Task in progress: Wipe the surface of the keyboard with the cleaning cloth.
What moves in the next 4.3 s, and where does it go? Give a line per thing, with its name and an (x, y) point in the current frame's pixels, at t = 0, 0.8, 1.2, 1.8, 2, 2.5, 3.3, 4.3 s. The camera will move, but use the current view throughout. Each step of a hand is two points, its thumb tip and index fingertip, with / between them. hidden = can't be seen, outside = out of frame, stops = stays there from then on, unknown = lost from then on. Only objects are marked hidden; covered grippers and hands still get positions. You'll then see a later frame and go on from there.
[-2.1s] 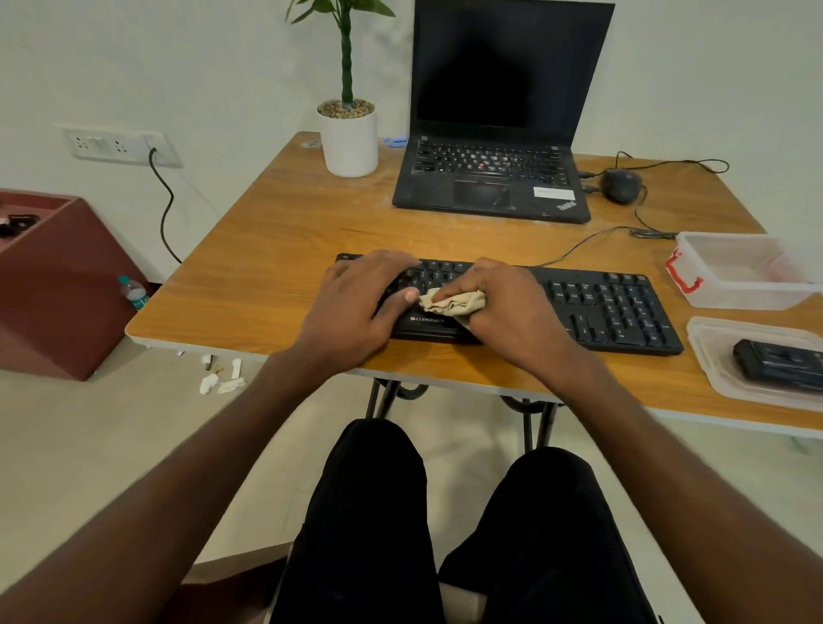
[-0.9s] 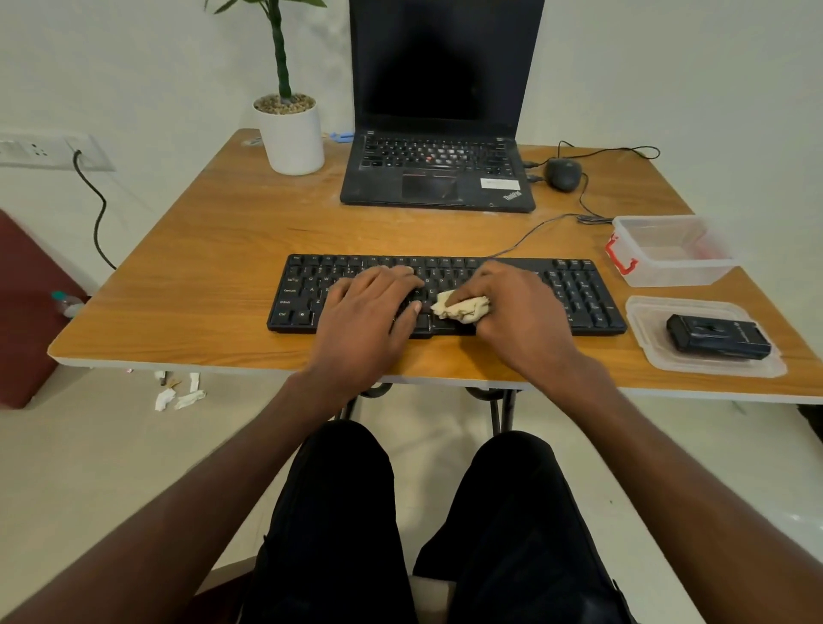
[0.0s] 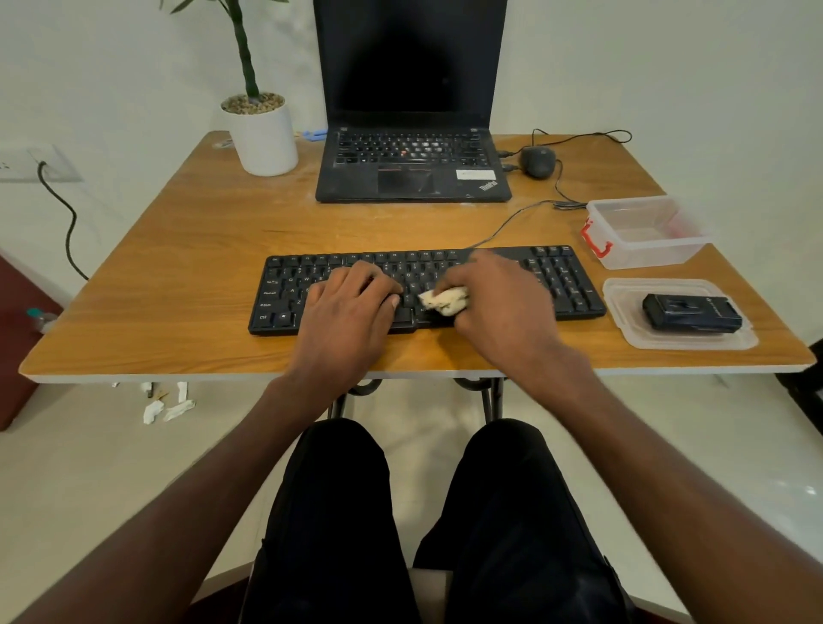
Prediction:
beige cleaning cloth: (445, 301) (491, 305) (523, 314) (546, 297) (522, 308) (491, 319) (591, 288) (577, 291)
left hand: (389, 296)/(392, 290) (464, 322)/(458, 286) (453, 322)/(452, 288) (455, 320)/(454, 288) (455, 319)/(453, 287) (450, 325)/(452, 293) (475, 322)/(485, 299) (477, 323)/(487, 300)
right hand: (455, 302)/(434, 284) (499, 316)/(478, 286) (524, 324)/(505, 302) (544, 301)/(539, 293) (523, 318)/(521, 302) (489, 319)/(492, 313) (599, 303)/(599, 271) (573, 311)/(591, 286)

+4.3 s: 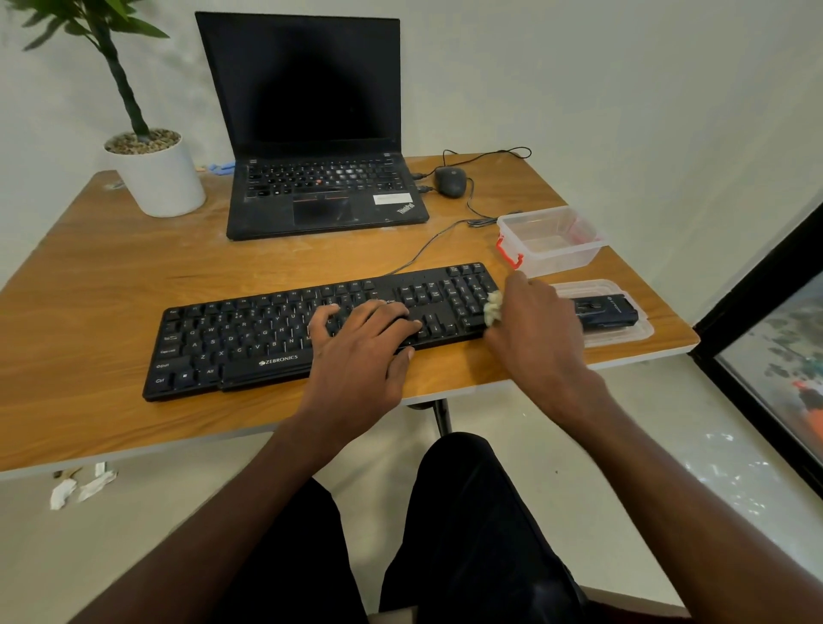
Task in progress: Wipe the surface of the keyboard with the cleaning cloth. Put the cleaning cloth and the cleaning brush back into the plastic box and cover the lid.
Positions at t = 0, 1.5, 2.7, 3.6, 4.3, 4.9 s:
black external keyboard: (334, 325) (334, 325) (334, 325) (334, 325) (346, 320) (317, 253)
beige cleaning cloth: (494, 306) (385, 322) (421, 315) (609, 297) (619, 295) (619, 295)
left hand: (405, 349)/(413, 324) (359, 297)/(374, 264) (376, 319)/(362, 298) (564, 300)/(565, 278) (273, 367)/(178, 341) (257, 277)/(175, 262)
right hand: (493, 325)/(506, 300) (395, 341)/(392, 285) (442, 304)/(454, 265) (646, 288)/(640, 278) (435, 327)/(458, 290) (397, 259)/(418, 232)

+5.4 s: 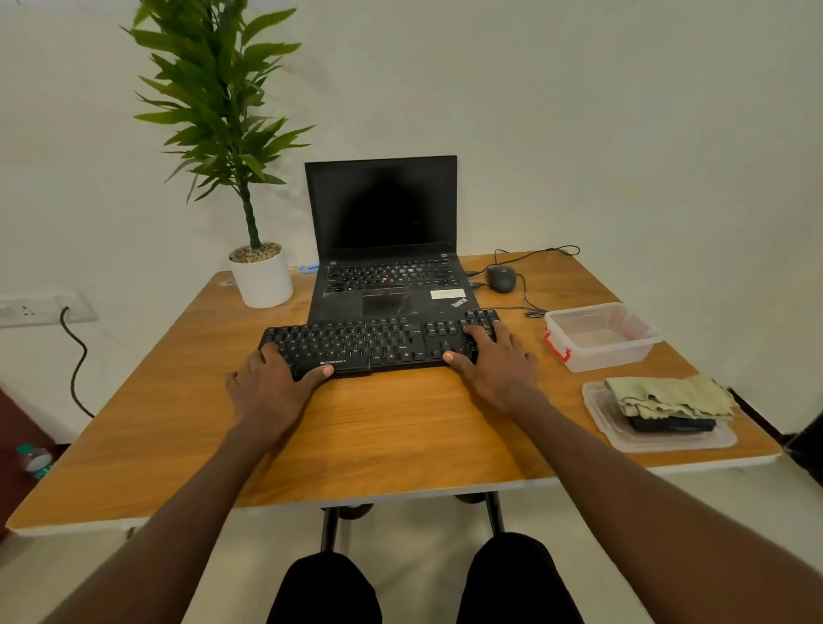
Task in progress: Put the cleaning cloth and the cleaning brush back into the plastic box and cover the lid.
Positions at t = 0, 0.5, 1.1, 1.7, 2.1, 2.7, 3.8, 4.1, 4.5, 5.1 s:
beige cleaning cloth: (669, 396) (669, 396) (684, 400) (647, 310) (631, 331) (636, 348) (636, 348) (636, 348) (636, 348) hidden
black rectangular cleaning brush: (670, 422) (670, 422) (670, 422) (670, 422) (670, 422) (666, 412) (589, 340) (596, 345) stops
clear plastic lid: (656, 426) (656, 426) (656, 426) (656, 426) (656, 426) (656, 426) (656, 426) (656, 426) (642, 414) (655, 344)
left hand: (325, 361)/(270, 352) (562, 369)/(557, 390) (637, 385)/(597, 369) (589, 302)/(568, 307) (579, 324)/(563, 322) (596, 372)/(583, 360) (570, 379)/(565, 336) (572, 378)/(557, 324) (574, 376)/(558, 372) (595, 368)/(582, 341)
right hand: (450, 351)/(472, 325) (695, 342)/(690, 329) (699, 399)/(712, 382) (657, 312)/(662, 299) (638, 317)/(635, 308) (671, 435)/(660, 392) (611, 343)/(595, 332) (627, 335)/(619, 319) (686, 409)/(710, 405) (737, 344)/(737, 330)

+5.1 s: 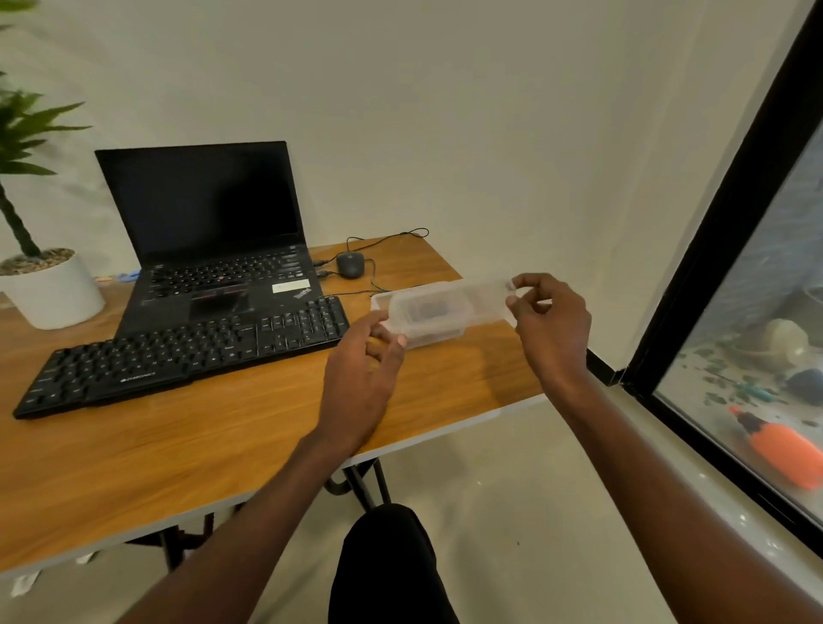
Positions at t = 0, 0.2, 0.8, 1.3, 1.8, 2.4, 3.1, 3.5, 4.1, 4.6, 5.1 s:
clear plastic lid: (451, 306) (433, 283) (422, 301) (422, 309) stops
left hand: (400, 337)/(390, 313) (398, 328)/(377, 291) (396, 335)/(381, 315) (389, 318)/(380, 311) (396, 361)/(361, 301) (362, 335)/(343, 294) (394, 340)/(383, 317) (384, 337)/(379, 317) (388, 336)/(380, 316) (390, 337)/(378, 313) (386, 327)/(368, 306)
right hand: (512, 296)/(510, 284) (496, 294)/(490, 273) (463, 304)/(466, 286) (442, 318)/(444, 297) (432, 336)/(431, 315) (432, 337)/(428, 316) (454, 310)/(448, 293) (473, 299)/(457, 299) (463, 310)/(480, 284) (448, 318)/(467, 289) (454, 313)/(473, 288)

